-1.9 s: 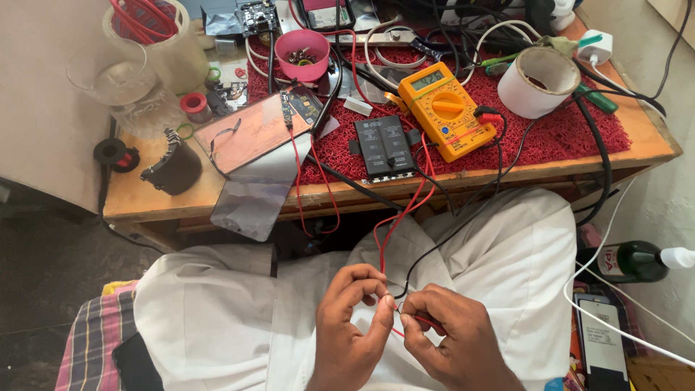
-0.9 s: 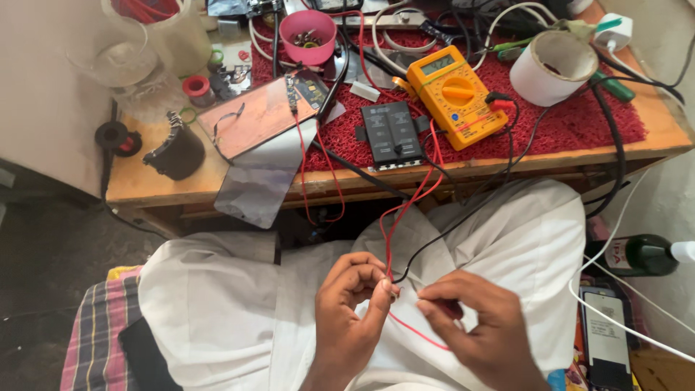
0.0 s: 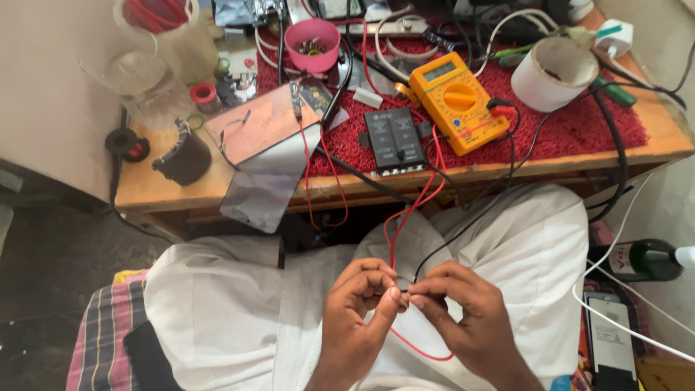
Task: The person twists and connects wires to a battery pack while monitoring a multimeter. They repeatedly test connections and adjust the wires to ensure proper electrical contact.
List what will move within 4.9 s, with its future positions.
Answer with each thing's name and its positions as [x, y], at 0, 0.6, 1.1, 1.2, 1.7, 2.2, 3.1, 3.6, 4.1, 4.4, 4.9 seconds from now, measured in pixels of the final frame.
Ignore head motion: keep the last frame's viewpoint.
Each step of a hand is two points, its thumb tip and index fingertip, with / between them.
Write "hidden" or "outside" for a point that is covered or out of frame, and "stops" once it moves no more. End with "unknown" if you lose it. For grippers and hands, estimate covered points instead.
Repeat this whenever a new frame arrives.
black multimeter lead wire: [469, 225] [475, 230] [474, 232] [475, 231] [473, 232] [477, 233] [468, 242] [469, 241] [473, 244] [475, 240] [471, 236]
right hand: [415, 302]/[415, 290] [415, 310]/[421, 304] [411, 311]/[421, 307] [411, 312]/[421, 307] [409, 312]/[419, 307] [411, 310]/[421, 304] [402, 295]/[408, 293] [399, 290]/[405, 288] [408, 295]/[415, 292] [413, 311]/[417, 306] [413, 329]/[417, 297]

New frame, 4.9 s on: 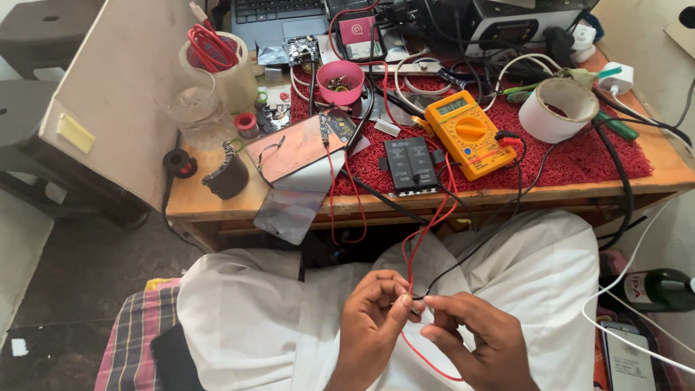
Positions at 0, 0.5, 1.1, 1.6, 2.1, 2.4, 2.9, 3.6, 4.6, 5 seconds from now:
left hand: [407, 297]/[411, 297] [413, 303]/[413, 303] [408, 305]/[407, 305] [409, 300]/[406, 304] [408, 302]/[407, 302] [409, 304]/[408, 306] [413, 308]/[410, 307] [405, 306]/[408, 304] [406, 311]/[409, 307] [411, 315]/[410, 310]
right hand: [425, 331]/[429, 300] [424, 322]/[427, 311] [423, 319]/[434, 319] [419, 311]/[433, 318] [421, 321]/[433, 322] [420, 318]/[434, 321] [423, 321]/[436, 323] [438, 326]/[440, 298] [433, 319]/[435, 312] [433, 317]/[437, 314]

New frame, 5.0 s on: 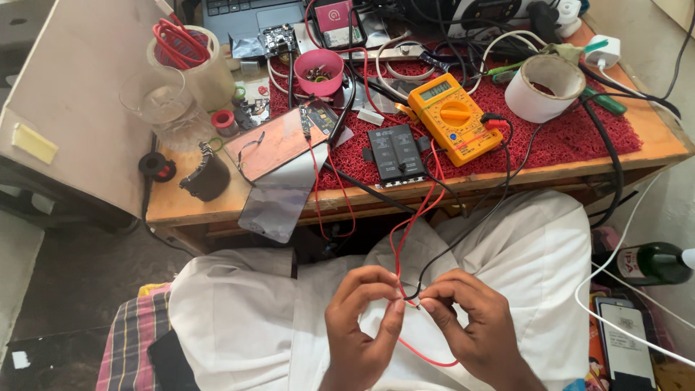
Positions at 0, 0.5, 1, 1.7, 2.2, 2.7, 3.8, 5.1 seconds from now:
left hand: [399, 301]/[398, 297] [415, 310]/[412, 304] [420, 312]/[419, 304] [408, 302]/[406, 295] [405, 303]/[404, 298] [401, 303]/[403, 298] [398, 299]/[400, 298] [392, 297]/[397, 298]

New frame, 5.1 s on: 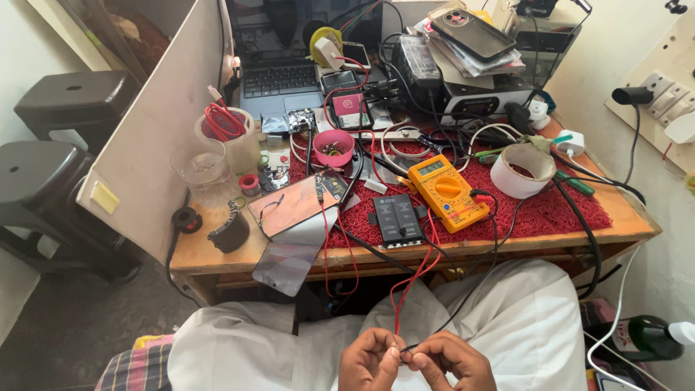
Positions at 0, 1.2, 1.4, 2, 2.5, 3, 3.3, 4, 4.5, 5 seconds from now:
red wires with stripped ends: [397, 317] [397, 317] [397, 317] [399, 319] [399, 317] [403, 309] [403, 294] [411, 287] [405, 276] [403, 274]
black multimeter lead wire: [470, 293] [465, 291] [465, 291] [464, 289] [467, 284] [467, 265] [467, 252] [483, 248] stops
left hand: [393, 348]/[397, 350] [394, 343]/[398, 346] [393, 343]/[397, 344] [394, 341]/[398, 343] [402, 359]/[393, 323] [399, 316]/[380, 284] [398, 281]/[394, 275] [382, 249]/[380, 240] [398, 246]/[395, 237] [396, 251]/[396, 237]
right hand: [417, 356]/[415, 357] [426, 354]/[419, 347] [420, 358]/[414, 349] [417, 358]/[416, 356] [421, 349]/[419, 346] [417, 309]/[415, 305] [417, 279]/[416, 276] [417, 259]/[418, 257] [414, 258]/[416, 255] [412, 259]/[412, 255]

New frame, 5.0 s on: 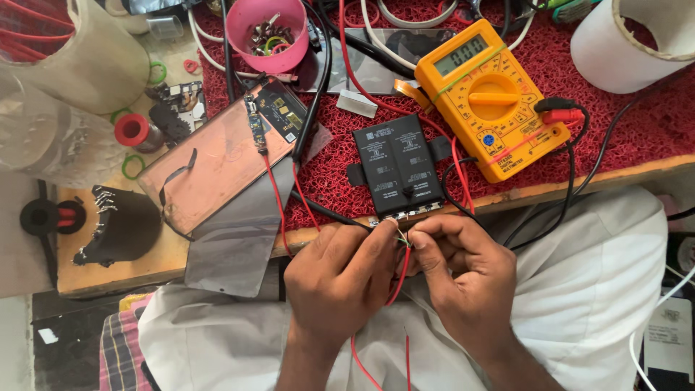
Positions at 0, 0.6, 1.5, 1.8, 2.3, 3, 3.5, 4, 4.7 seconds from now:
red wires with stripped ends: [402, 277] [412, 272] [404, 264] [402, 262] [402, 257] [403, 255] [404, 247] stops
black multimeter lead wire: [552, 228] [559, 229] [553, 228] [556, 226] [560, 223] [551, 216] stops
right hand: [417, 239]/[418, 230] [428, 231]/[434, 216] [431, 235]/[435, 221] [427, 232]/[425, 220] [422, 235]/[418, 225] [425, 228]/[421, 224] [425, 224]/[421, 219] [425, 227]/[419, 217] [428, 231]/[416, 216]

